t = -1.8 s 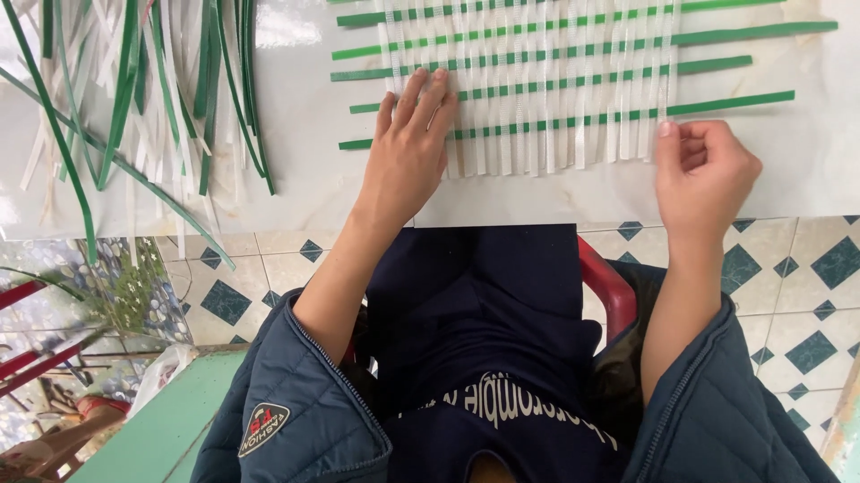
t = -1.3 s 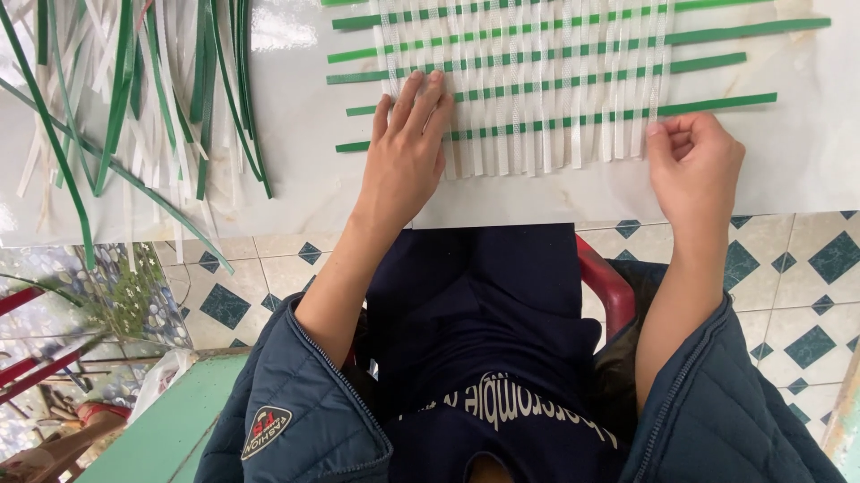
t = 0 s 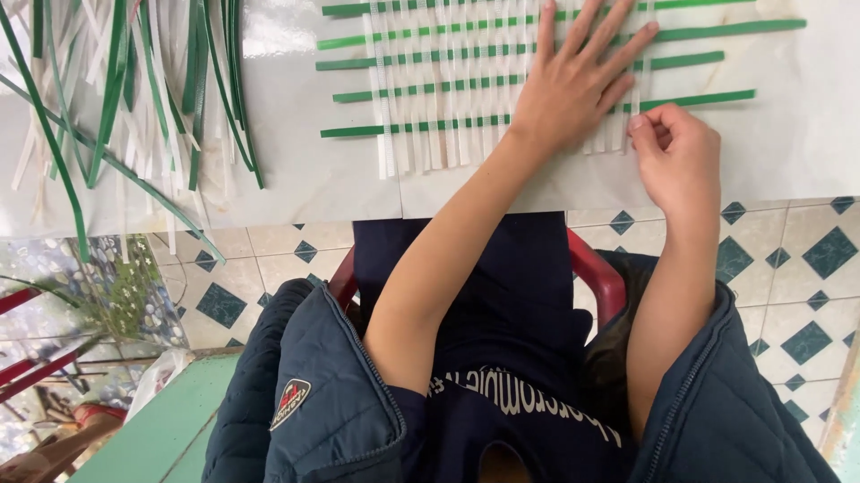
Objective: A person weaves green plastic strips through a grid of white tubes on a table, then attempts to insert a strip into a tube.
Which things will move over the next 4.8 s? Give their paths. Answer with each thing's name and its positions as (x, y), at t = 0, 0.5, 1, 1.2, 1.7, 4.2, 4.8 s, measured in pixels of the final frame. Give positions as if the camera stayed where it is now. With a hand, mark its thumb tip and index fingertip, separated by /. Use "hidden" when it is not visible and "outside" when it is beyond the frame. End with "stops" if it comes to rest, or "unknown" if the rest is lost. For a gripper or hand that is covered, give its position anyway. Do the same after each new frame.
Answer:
left hand: (637, 76)/(656, 22) (631, 68)/(654, 21) (632, 67)/(654, 21) (633, 71)/(653, 21) (638, 105)/(650, 22) (644, 103)/outside (564, 61)/outside
right hand: (638, 121)/(633, 136) (636, 127)/(632, 144) (630, 139)/(628, 154) (625, 140)/(631, 157) (648, 89)/(643, 93) unknown

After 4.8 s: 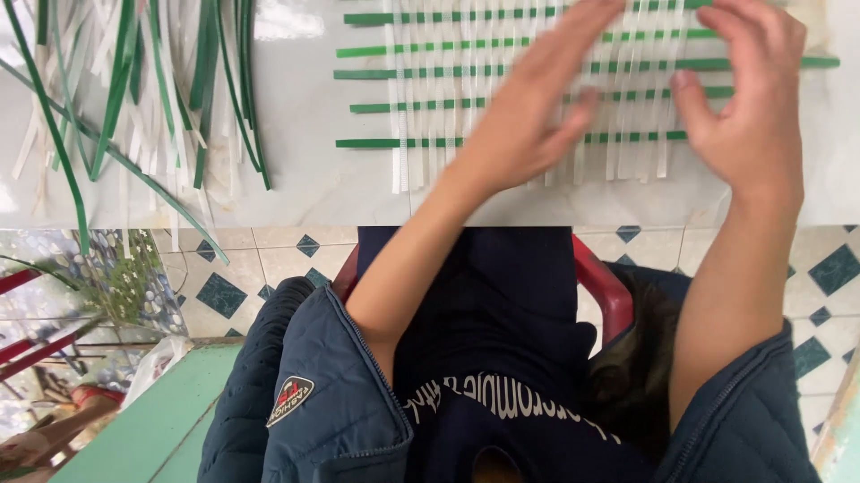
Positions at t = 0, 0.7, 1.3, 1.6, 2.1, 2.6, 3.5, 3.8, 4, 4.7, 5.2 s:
woven green and white strip mat: (540, 86) (539, 75) (539, 28) (537, 21) (539, 20) (538, 13) (543, 47) (523, 51) (515, 50) (510, 48) (533, 48)
left hand: (596, 88)/(616, 8) (463, 119)/(487, 71) (465, 116)/(488, 71) (463, 118)/(487, 72) (459, 115)/(487, 79) (460, 115)/(486, 80) (470, 123)/(491, 75) (475, 129)/(490, 75) (475, 124)/(490, 73) (534, 136)/(491, 68) (551, 148)/(498, 62)
right hand: (684, 71)/(699, 17) (589, 138)/(590, 43) (593, 122)/(585, 41) (595, 118)/(582, 47) (593, 117)/(581, 53) (599, 105)/(582, 66) (638, 95)/(606, 35) (623, 130)/(598, 46) (622, 126)/(597, 46) (570, 97)/(596, 31) (551, 104)/(587, 37)

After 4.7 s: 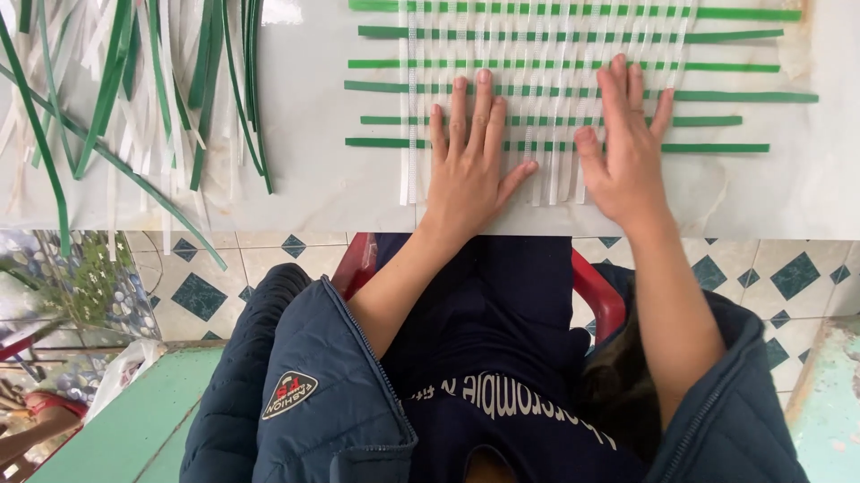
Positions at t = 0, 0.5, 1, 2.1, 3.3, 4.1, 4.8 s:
woven green and white strip mat: (543, 91) (580, 96) (591, 110) (575, 51) stops
left hand: (540, 161)/(502, 95) (555, 172)/(510, 91) (553, 165)/(512, 88) (550, 170)/(512, 90) (459, 139)/(425, 74) (150, 82)/(146, 64) (81, 74)/(99, 74)
right hand: (577, 127)/(602, 69) (556, 131)/(593, 72) (548, 150)/(588, 92) (549, 157)/(587, 108) (553, 165)/(591, 110) stops

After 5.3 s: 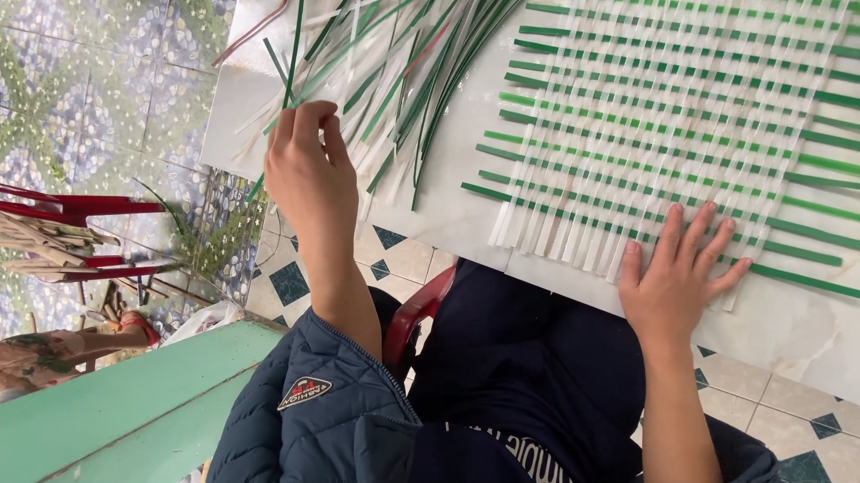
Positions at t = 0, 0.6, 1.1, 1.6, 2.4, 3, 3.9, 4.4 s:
short white plastic strip: hidden hidden hidden (350, 45) (336, 48) (342, 42) (650, 151) (601, 169)
left hand: (326, 118)/(335, 113) (263, 149)/(274, 139) (301, 83)/(314, 59) (361, 101)/(366, 91) (308, 98)/(312, 92) (327, 109)/(325, 96) (485, 51)/(474, 17) (479, 44)/(480, 39)
right hand: (635, 242)/(679, 204) (636, 242)/(680, 205) (634, 243)/(677, 206) (634, 243)/(677, 205) (635, 243)/(678, 206) (636, 244)/(679, 207) (633, 267)/(613, 315) (587, 286)/(586, 319)

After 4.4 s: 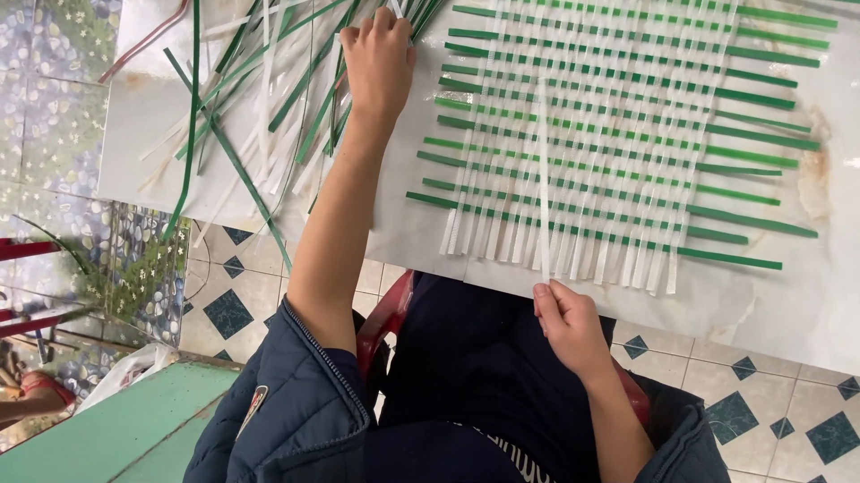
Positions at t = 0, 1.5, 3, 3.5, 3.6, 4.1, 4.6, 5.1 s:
short white plastic strip: (544, 181) hidden (310, 89) (310, 89) (310, 89) (354, 62) (433, 260) (380, 258)
long translucent white strip: (396, 8) (372, 93) (769, 146) (773, 241) (759, 239) (730, 230) (698, 222) (662, 226)
left hand: (401, 47)/(402, 42) (396, 214)/(387, 197) (563, 375)/(562, 371) (375, 111)/(372, 103) (377, 89)/(367, 90) (380, 78)/(378, 87) (513, 245)/(517, 245) (467, 232)/(469, 232)
right hand: (538, 288)/(541, 320) (470, 156)/(450, 147) (746, 197)/(775, 178) (741, 239)/(728, 249) (716, 240)/(704, 244) (649, 231)/(654, 226) (651, 224)/(644, 210) (682, 225)/(669, 212)

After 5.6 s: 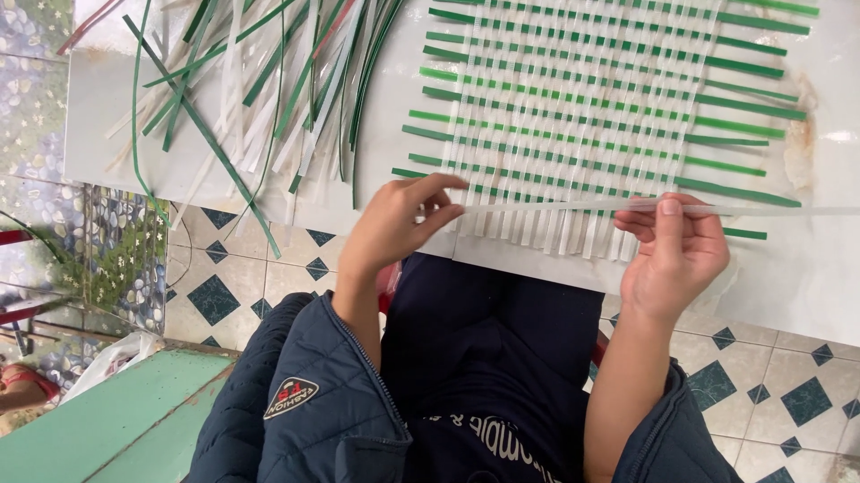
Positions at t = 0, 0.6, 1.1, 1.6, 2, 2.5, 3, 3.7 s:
short white plastic strip: (376, 223) (434, 217) (445, 214) (440, 216) (441, 213) (442, 214) (442, 218) (442, 223)
long translucent white strip: (665, 205) (708, 220) (710, 219) (708, 211) (706, 225) (705, 221) (705, 217) (705, 208)
left hand: (463, 210)/(468, 195) (530, 200)/(528, 199) (543, 213)/(553, 209) (552, 222)/(550, 220) (552, 228)/(547, 225) (553, 231)/(545, 229) (552, 230)/(547, 227) (558, 227)/(553, 233)
right hand: (667, 199)/(661, 198) (647, 210)/(643, 203) (652, 207)/(643, 204) (615, 212)/(610, 203) (583, 220)/(577, 219) (593, 220)/(586, 224) (592, 220)/(586, 224) (576, 221)/(573, 223)

